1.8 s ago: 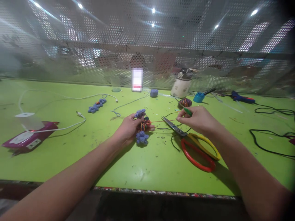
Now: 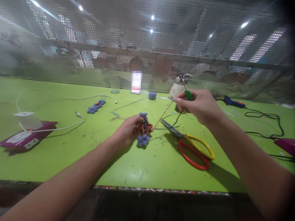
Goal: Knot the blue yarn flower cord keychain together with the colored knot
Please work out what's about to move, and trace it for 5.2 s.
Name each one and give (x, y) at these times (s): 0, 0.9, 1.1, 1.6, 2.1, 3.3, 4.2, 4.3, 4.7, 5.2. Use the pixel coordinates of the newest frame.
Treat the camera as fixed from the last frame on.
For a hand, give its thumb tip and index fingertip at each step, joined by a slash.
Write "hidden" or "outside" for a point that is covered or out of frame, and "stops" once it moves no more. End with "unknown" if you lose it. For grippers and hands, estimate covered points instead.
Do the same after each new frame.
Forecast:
green-handled crochet hook: (188, 95) (194, 100) (194, 99) (193, 101) (192, 101) (198, 99) (181, 109) (180, 109) (166, 119) (167, 120)
left hand: (145, 120)/(147, 120) (143, 117)/(143, 116) (143, 118)/(144, 116) (145, 120)/(146, 118) (147, 123)/(146, 117) (145, 120)/(146, 117) (144, 115)/(149, 117) stops
right hand: (172, 100)/(176, 102) (180, 103)/(182, 105) (181, 102)/(184, 106) (181, 103)/(182, 107) (182, 103)/(184, 107) (184, 100)/(185, 103) (174, 110)/(173, 117) (174, 108)/(172, 114) (157, 120)/(157, 124) (168, 118)/(165, 115)

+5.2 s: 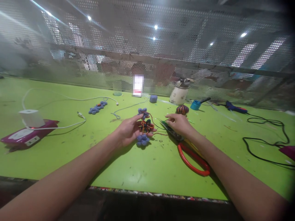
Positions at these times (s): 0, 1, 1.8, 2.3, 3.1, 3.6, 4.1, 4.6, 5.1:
blue yarn flower keychain with multicolored knot: (145, 126) (144, 124) (146, 126) (148, 128) (147, 127) (146, 128) (144, 131) (144, 140) (150, 135)
left hand: (145, 116)/(150, 117) (141, 114)/(147, 114) (146, 115)/(152, 116) (148, 116)/(152, 118) (147, 117)/(152, 118) (146, 116)/(151, 118) (149, 119)/(151, 124) (155, 136)/(154, 140) (150, 118)/(159, 135)
right hand: (168, 121)/(165, 117) (153, 131)/(155, 136) (151, 127)/(150, 128) (157, 128)/(156, 132) (155, 124)/(154, 126) (157, 131)/(151, 125) (154, 130)/(146, 126) (149, 132)/(146, 132) (153, 127)/(156, 130)

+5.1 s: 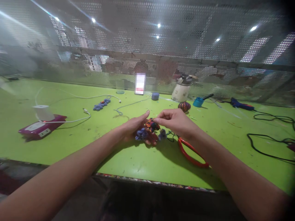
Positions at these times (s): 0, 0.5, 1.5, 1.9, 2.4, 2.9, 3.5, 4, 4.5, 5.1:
blue yarn flower keychain with multicolored knot: (150, 128) (153, 126) (156, 128) (155, 129) (154, 129) (151, 127) (149, 119) (151, 119) (153, 120) (152, 123)
left hand: (151, 113)/(159, 129) (154, 128)/(159, 130) (151, 130)/(157, 129) (151, 131)/(158, 129) (152, 125)/(155, 129) (149, 122)/(155, 125) (149, 116)/(153, 117) (151, 117)/(155, 119) (154, 130)/(157, 121) (151, 115)/(159, 123)
right hand: (152, 120)/(156, 124) (155, 117)/(160, 121) (159, 115)/(161, 119) (157, 117)/(159, 122) (158, 116)/(159, 121) (175, 111)/(170, 105) (152, 119)/(151, 115) (154, 120)/(152, 113) (157, 118)/(154, 112) (156, 120)/(153, 114)

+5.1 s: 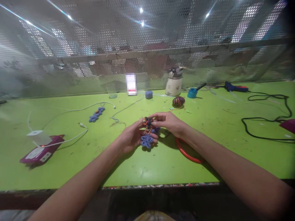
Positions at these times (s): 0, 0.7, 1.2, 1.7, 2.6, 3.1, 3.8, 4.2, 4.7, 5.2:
blue yarn flower keychain with multicolored knot: (148, 128) (145, 126) (146, 126) (150, 120) (151, 121) (152, 119) (151, 121) stops
left hand: (145, 121)/(154, 126) (144, 118)/(153, 123) (145, 118)/(152, 126) (149, 139)/(152, 129) (152, 133)/(153, 130) (153, 134)/(149, 130) (148, 135)/(152, 131) (148, 136)/(152, 132) (149, 130)/(153, 129) (153, 135)/(154, 131)
right hand: (151, 125)/(147, 119) (150, 129)/(146, 117) (148, 123)/(153, 124) (152, 118)/(155, 118) (153, 118)/(156, 118) (153, 117)/(157, 117) (153, 117)/(156, 118) stops

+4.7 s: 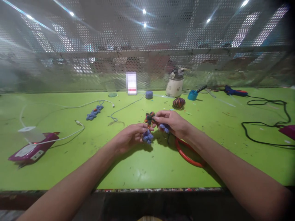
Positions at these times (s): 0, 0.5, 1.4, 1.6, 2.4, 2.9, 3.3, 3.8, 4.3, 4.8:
blue yarn flower keychain with multicolored knot: (150, 123) (151, 123) (151, 122) (151, 122) (150, 123) (149, 124) (148, 126) (144, 126) (146, 128) (143, 123)
left hand: (149, 131)/(153, 129) (152, 136)/(153, 132) (147, 129)/(155, 133) (147, 126)/(156, 134) (152, 138)/(154, 130) (145, 128)/(152, 131) (149, 126)/(149, 127) (144, 125)/(149, 126) (151, 127)/(150, 131) (146, 122)/(147, 122)
right hand: (152, 119)/(155, 120) (153, 118)/(155, 120) (156, 118)/(158, 119) (156, 118)/(158, 120) (155, 119)/(157, 120) (154, 121)/(155, 121) (152, 126)/(149, 121) (149, 125)/(146, 121) (149, 132)/(143, 124) (157, 119)/(151, 117)

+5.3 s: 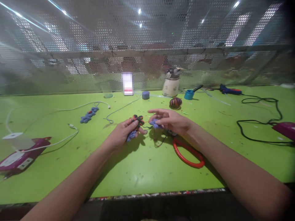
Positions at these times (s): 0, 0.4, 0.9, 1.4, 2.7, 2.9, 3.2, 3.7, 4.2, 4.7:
blue yarn flower keychain with multicolored knot: (139, 123) (137, 122) (137, 121) (137, 121) (137, 125) (138, 125) (137, 125) (138, 127) (141, 131) (142, 128)
left hand: (142, 122)/(142, 126) (138, 119)/(139, 122) (137, 119)/(139, 123) (137, 119)/(139, 123) (134, 117)/(142, 122) (134, 119)/(142, 123) (133, 117)/(142, 121) (135, 118)/(142, 124) (140, 119)/(148, 127) (142, 125)/(146, 125)
right hand: (156, 124)/(148, 112) (159, 129)/(147, 114) (163, 127)/(150, 114) (163, 128)/(149, 116) (159, 128)/(150, 121) (160, 128)/(149, 121) (161, 127)/(151, 121) (158, 132)/(147, 126) (142, 126)/(142, 123) (144, 127)/(146, 123)

